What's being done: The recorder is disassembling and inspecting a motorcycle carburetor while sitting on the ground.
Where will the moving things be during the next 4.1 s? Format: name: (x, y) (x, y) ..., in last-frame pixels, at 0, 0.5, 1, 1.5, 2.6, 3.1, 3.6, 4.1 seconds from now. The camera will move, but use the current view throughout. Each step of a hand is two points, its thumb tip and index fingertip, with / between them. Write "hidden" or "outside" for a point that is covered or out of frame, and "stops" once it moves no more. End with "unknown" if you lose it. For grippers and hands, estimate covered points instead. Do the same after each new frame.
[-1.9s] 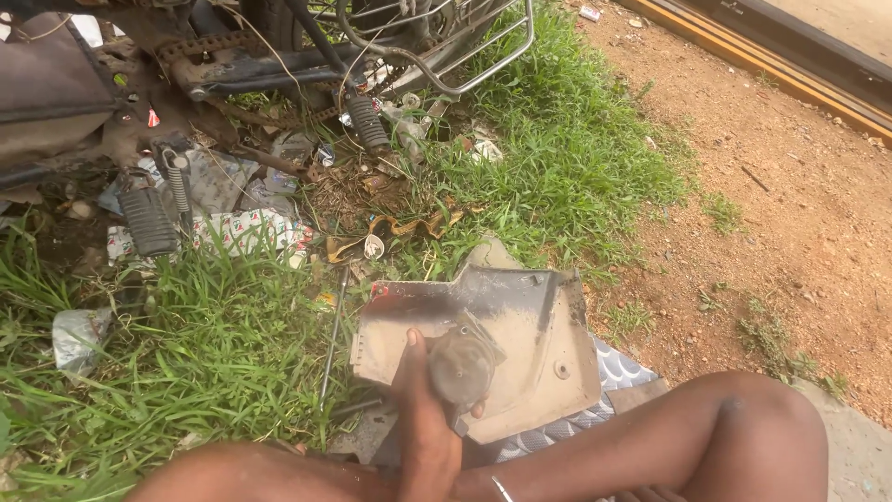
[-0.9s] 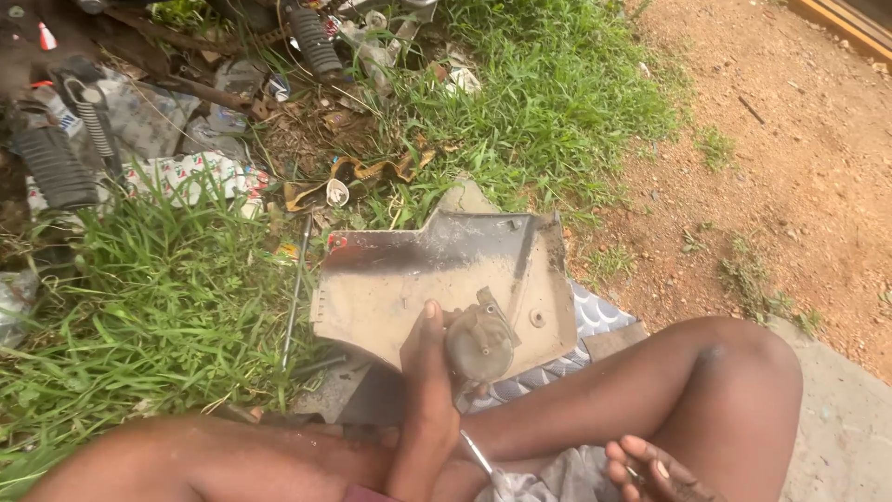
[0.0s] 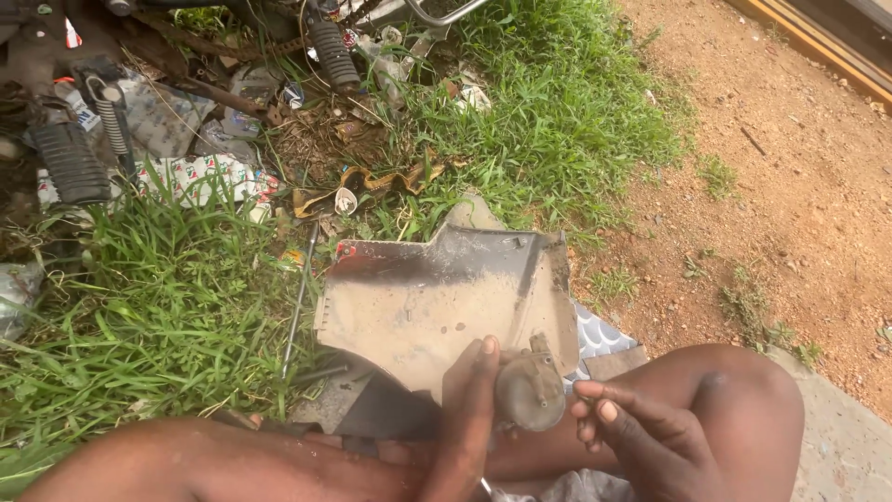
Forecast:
metal carburetor: (530, 392) (537, 397) (544, 392) (547, 390) (569, 395) (575, 398) (569, 404) (566, 403)
left hand: (486, 344)/(518, 362) (498, 350)/(519, 372) (507, 351)/(520, 379) (551, 405)/(534, 379) (547, 397)/(553, 383) (543, 379)/(546, 381) (539, 381)/(545, 384) (531, 375)/(542, 386)
right hand: (607, 417)/(586, 394) (584, 390)/(578, 376) (585, 380)/(581, 364) (615, 394)/(610, 378) (612, 394)/(599, 368) (620, 385)/(598, 362) (622, 406)/(594, 363) (623, 406)/(595, 369)

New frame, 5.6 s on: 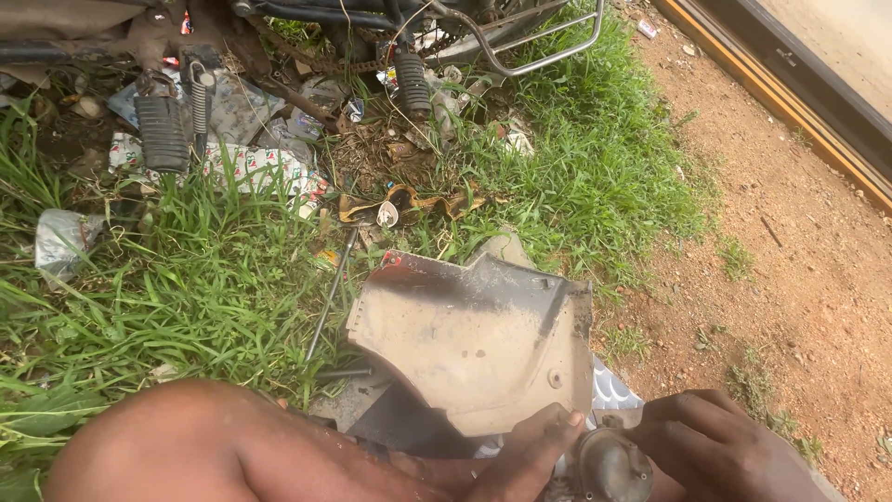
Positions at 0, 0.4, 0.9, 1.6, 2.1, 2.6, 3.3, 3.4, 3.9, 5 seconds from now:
metal carburetor: (608, 464) (607, 469) (598, 467) (403, 304) (449, 323) (477, 329) (484, 340) stops
left hand: (573, 416)/(582, 405) (576, 425)/(588, 422) (566, 421)/(581, 422) (356, 299)/(380, 304) (404, 307)/(420, 301) (441, 313)/(453, 309) (451, 319)/(460, 328) (451, 319)/(460, 330) (450, 327)/(459, 327) (453, 321)/(453, 322)
right hand: (659, 471)/(642, 437) (659, 475)/(645, 445) (657, 467)/(644, 433) (456, 347)/(455, 346) outside outside outside outside outside/(638, 486) unknown

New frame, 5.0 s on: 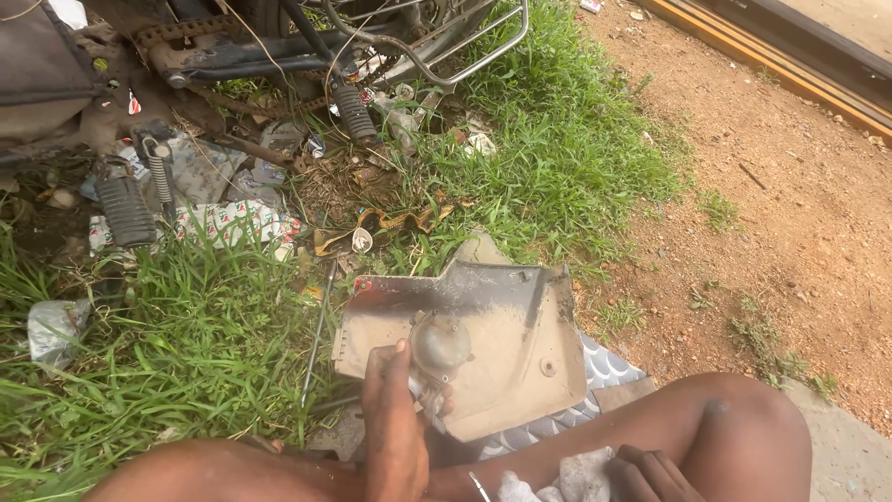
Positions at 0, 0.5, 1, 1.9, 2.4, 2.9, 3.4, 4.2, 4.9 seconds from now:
metal carburetor: (438, 354) (438, 354) (432, 355) (451, 357) (472, 362) (499, 366) (496, 354) stops
grey cloth rag: hidden hidden (565, 481) (591, 490) outside stops
left hand: (399, 345)/(406, 343) (399, 349)/(413, 345) (391, 348)/(402, 348) (414, 351)/(429, 348) (436, 354)/(453, 355) (454, 369)/(471, 368) (477, 383)/(477, 357) (481, 383)/(476, 353) (491, 385)/(486, 355)

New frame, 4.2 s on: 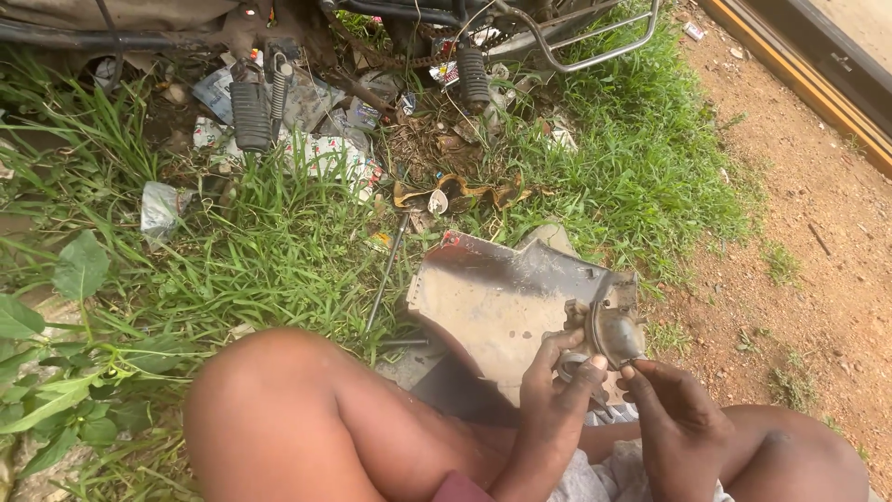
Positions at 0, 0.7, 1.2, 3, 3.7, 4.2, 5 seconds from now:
metal carburetor: (604, 339) (609, 344) (607, 339) (639, 342) (623, 357) (636, 362) (632, 352)
left hand: (598, 361)/(588, 334) (608, 366)/(597, 339) (603, 358)/(593, 331) (597, 345)/(598, 326) (605, 380)/(595, 356) (607, 389)/(591, 363) (577, 355)/(565, 336)
right hand: (630, 379)/(639, 364) (642, 378)/(643, 367) (635, 379)/(639, 363) outside/(694, 501) (634, 396)/(643, 394) (628, 401)/(630, 397) (637, 406)/(634, 429)

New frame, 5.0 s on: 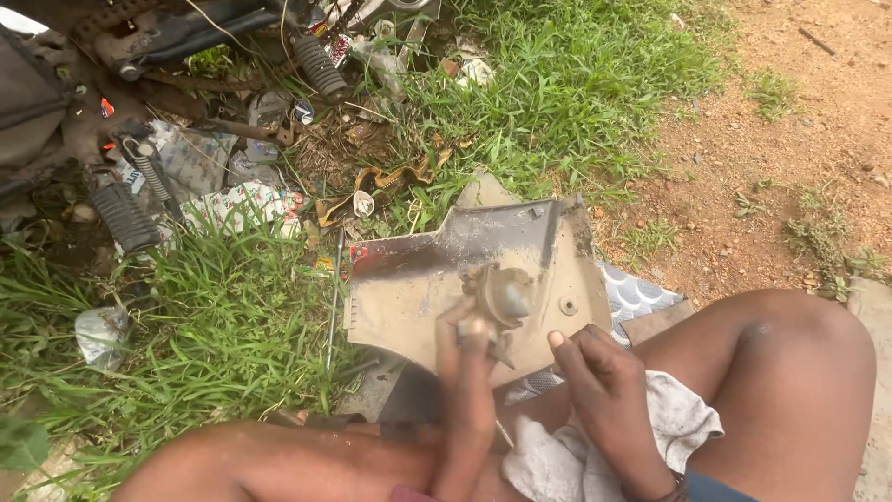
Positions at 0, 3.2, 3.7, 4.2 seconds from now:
metal carburetor: (495, 304) (448, 268) stops
long screwdriver with green handle: hidden (339, 416) (356, 419) (457, 368)
left hand: (469, 320)/(467, 300) (273, 394)/(331, 429) (302, 402)/(358, 430) (425, 366)/(468, 406)

